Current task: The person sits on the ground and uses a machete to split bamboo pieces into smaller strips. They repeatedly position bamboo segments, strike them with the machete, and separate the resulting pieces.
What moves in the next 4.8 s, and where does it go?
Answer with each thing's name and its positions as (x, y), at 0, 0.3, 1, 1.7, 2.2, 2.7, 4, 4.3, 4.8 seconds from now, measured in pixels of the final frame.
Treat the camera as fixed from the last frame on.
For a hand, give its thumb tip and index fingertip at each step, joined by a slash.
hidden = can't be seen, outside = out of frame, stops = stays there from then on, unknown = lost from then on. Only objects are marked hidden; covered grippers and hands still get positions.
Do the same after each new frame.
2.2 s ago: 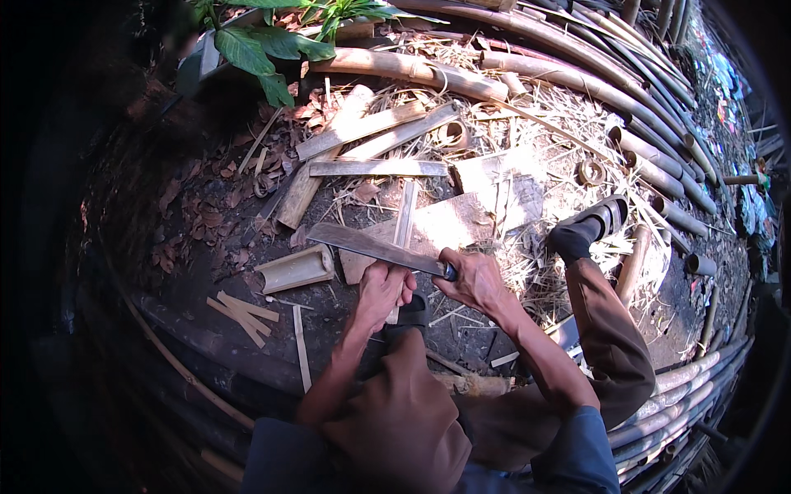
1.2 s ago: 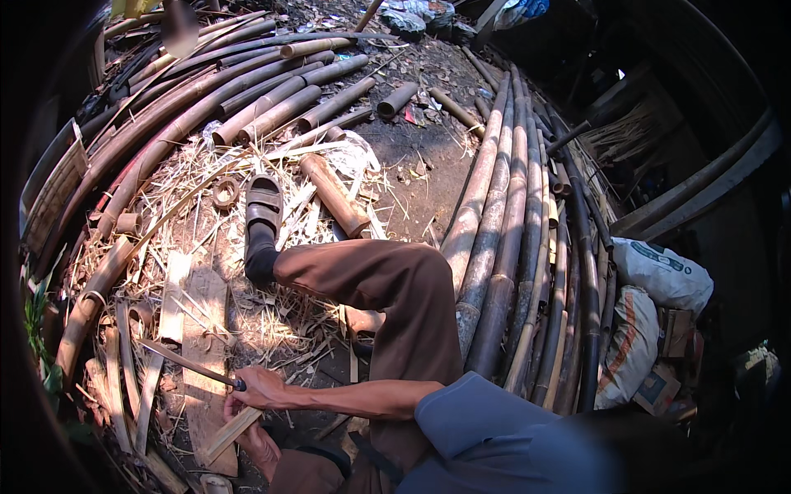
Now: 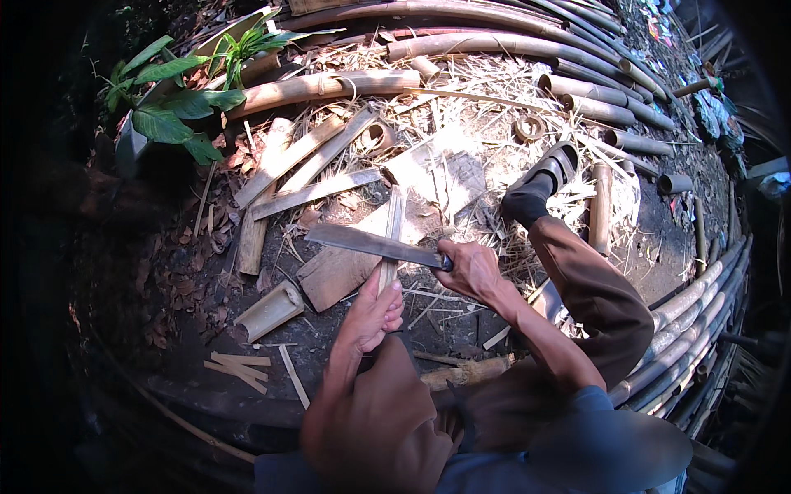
machete with black handle: (377, 246) (462, 162) (432, 115) (431, 288) (411, 274) (435, 243) (422, 252) (430, 254) (438, 207)
thin flat bamboo strip: (392, 241) (367, 296) (236, 345) (242, 351) stops
wide half-round bamboo segment: (420, 161) (420, 161) (420, 161) (420, 161) (420, 161) (343, 169) (406, 252) (417, 230) (407, 232)
left hand: (400, 289)/(401, 267) (382, 320)/(380, 292) (251, 362)/(238, 364) (384, 180)/(381, 162) (384, 156)/(385, 144) (298, 164)/(294, 157) (406, 187)/(388, 169) (393, 210)/(375, 195) (414, 237)/(409, 226)
right hand: (439, 264)/(448, 258) (493, 207)/(498, 204) (403, 222)/(408, 220) (440, 336)/(451, 336) (422, 317)/(428, 309) (432, 281)/(432, 281) (419, 287)/(427, 274) (429, 294)/(435, 276) (462, 279)/(459, 258)

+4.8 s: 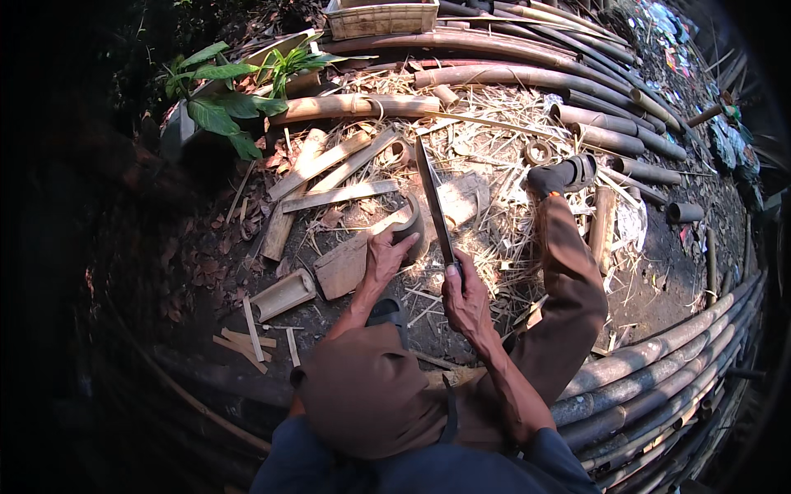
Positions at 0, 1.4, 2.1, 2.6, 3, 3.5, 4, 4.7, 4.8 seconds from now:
machete with black handle: (435, 207) (416, 185) (398, 158) (390, 127) (400, 230) (392, 224) (419, 213) (397, 230) (363, 225)
wide half-round bamboo segment: (409, 230) (424, 201) (413, 175) (397, 153) (417, 220) (400, 188) (494, 178) stops
left hand: (416, 237)/(412, 228) (423, 226)/(422, 215) (401, 210)/(391, 200) (363, 296)/(357, 286) (377, 281)/(355, 259) (350, 216)/(345, 215) (338, 211)/(339, 213) (347, 224)/(348, 224) (349, 231)/(347, 233)
right hand: (451, 270)/(451, 254) (431, 255)/(438, 241) (417, 229)/(426, 220) (419, 212)/(425, 208) (410, 258)/(422, 258) (400, 259)/(410, 264) (434, 254)/(442, 254) (415, 286)/(422, 271) (387, 282)/(394, 265)

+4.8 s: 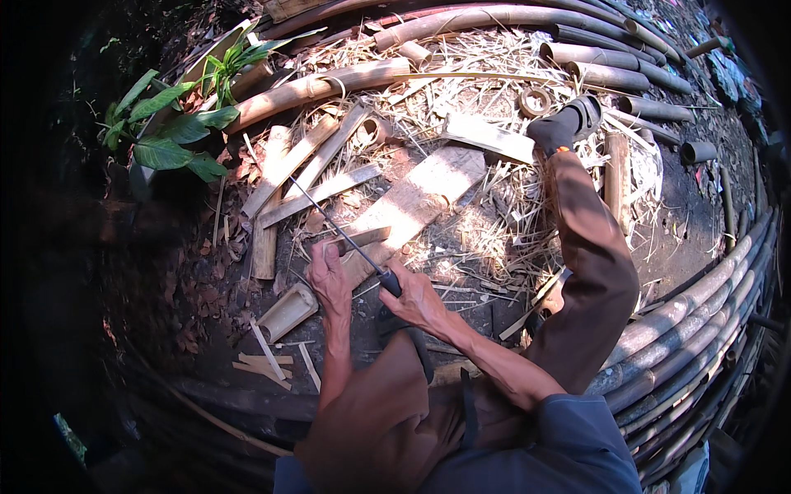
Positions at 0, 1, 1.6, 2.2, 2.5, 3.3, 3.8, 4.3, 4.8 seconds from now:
machete with black handle: (344, 233) (355, 231) (399, 227) (395, 230) (386, 222) (420, 227) (370, 243) (343, 252) (380, 242)
narrow split bamboo slat: (356, 241) (355, 232) (345, 224) (382, 244) (361, 279) (354, 231) (361, 244) (359, 246) (351, 243)
left hand: (329, 245)/(329, 245) (330, 237)/(328, 235) (338, 226)/(318, 215) (387, 268)/(383, 256) (365, 293)/(366, 272) (361, 228)/(356, 214) (330, 243)/(339, 240) (325, 245)/(340, 254) (313, 243)/(338, 260)
right hand: (384, 292)/(388, 271) (387, 279)/(395, 263) (419, 270)/(427, 264) (456, 243)/(466, 234) (438, 254)/(449, 244) (441, 282)/(446, 257) (398, 289)/(403, 271) (384, 291)/(397, 289) (401, 277)/(411, 282)

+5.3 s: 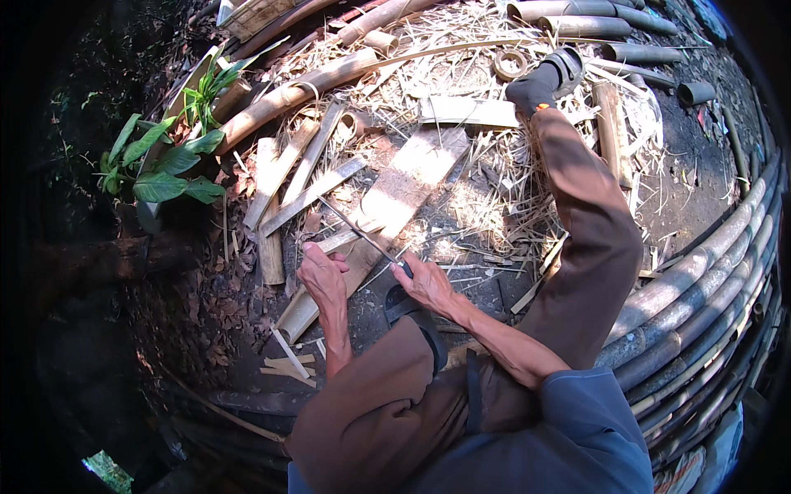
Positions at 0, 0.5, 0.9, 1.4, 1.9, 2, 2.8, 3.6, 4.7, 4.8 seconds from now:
machete with black handle: (365, 236) (367, 232) (345, 234) (389, 222) (356, 225) (374, 225) (341, 268) (451, 119) (385, 186) (377, 190)
narrow split bamboo slat: (345, 237) (346, 234) (347, 237) (349, 233) (335, 243) (338, 240) (351, 266) (341, 307) (376, 218) (377, 222)
left hand: (305, 242)/(338, 255) (310, 236)/(334, 247) (312, 241)/(334, 252) (315, 235)/(341, 247) (303, 250)/(324, 250) (303, 246)/(320, 240) (362, 279)/(363, 266) (354, 332)/(352, 310) (388, 221)/(377, 210) (390, 225)/(379, 216)
right hand: (393, 268)/(406, 266) (404, 263)/(416, 269) (394, 260)/(400, 252) (412, 250)/(420, 249) (393, 262)/(401, 257) (402, 257)/(413, 256) (404, 269)/(404, 252) (485, 165)/(494, 167) (409, 246)/(409, 207) (411, 232)/(403, 227)

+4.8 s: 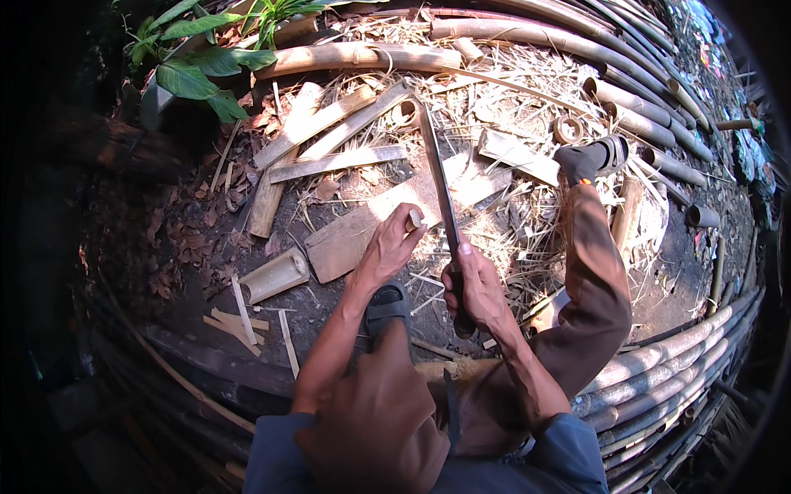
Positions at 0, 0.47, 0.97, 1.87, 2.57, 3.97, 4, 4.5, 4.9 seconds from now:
machete with black handle: (441, 191) (427, 205) (423, 200) (416, 193) (382, 204) (447, 203) (446, 202) (431, 194) (431, 194)
narrow split bamboo slat: (413, 220) (419, 231) (420, 230) (417, 227) (389, 235) (402, 214) (409, 216) (425, 218) (426, 218)
left hand: (425, 227)/(418, 215) (422, 238)/(424, 219) (423, 237)/(425, 218) (425, 235)/(422, 217) (378, 237)/(381, 234) (417, 216)/(412, 202) (420, 217)/(415, 205) (434, 225)/(429, 208) (433, 223)/(429, 210)
right hand: (462, 246)/(446, 237) (450, 246)/(431, 258) (449, 248)/(428, 258) (435, 253)/(426, 226) (413, 262)/(421, 226) (460, 262)/(450, 242) (461, 257)/(447, 246) (453, 241)/(432, 228) (451, 242)/(429, 244)

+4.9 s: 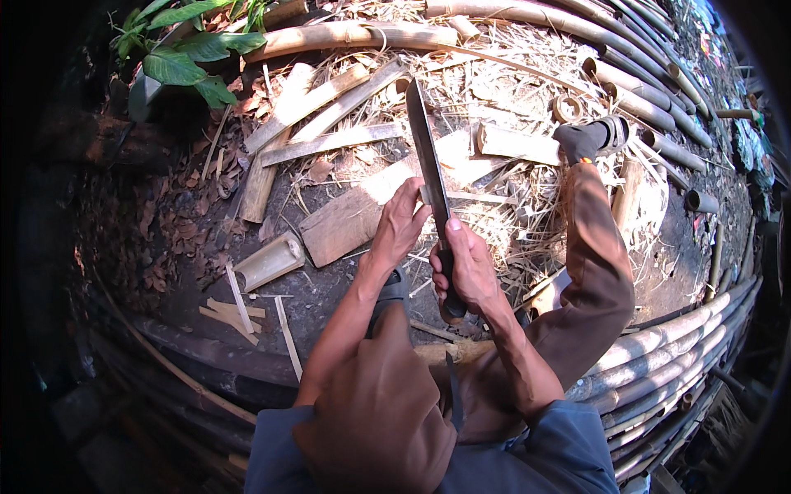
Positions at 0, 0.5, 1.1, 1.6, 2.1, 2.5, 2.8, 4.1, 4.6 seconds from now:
machete with black handle: (430, 170) (427, 161) (425, 153) (421, 153) (413, 134) (396, 168) (425, 157) (418, 191) (409, 190)
narrow split bamboo slat: (424, 196) (427, 197) (425, 194) (407, 190) (414, 183) (410, 190) (450, 167) (444, 154) (417, 152)
left hand: (432, 202)/(427, 188) (433, 203)/(430, 187) (429, 205)/(427, 182) (396, 241)/(374, 211) (381, 228)/(374, 210) (430, 199)/(423, 168) (460, 168)/(458, 149) (460, 148)/(454, 137) (436, 140)/(432, 139)
right hand: (452, 220)/(428, 223) (445, 227)/(439, 200) (442, 231)/(438, 200) (442, 219)/(435, 194) (445, 207)/(454, 174) (427, 224)/(442, 194) (434, 219)/(440, 204) (421, 225)/(428, 220) (429, 229)/(431, 210)

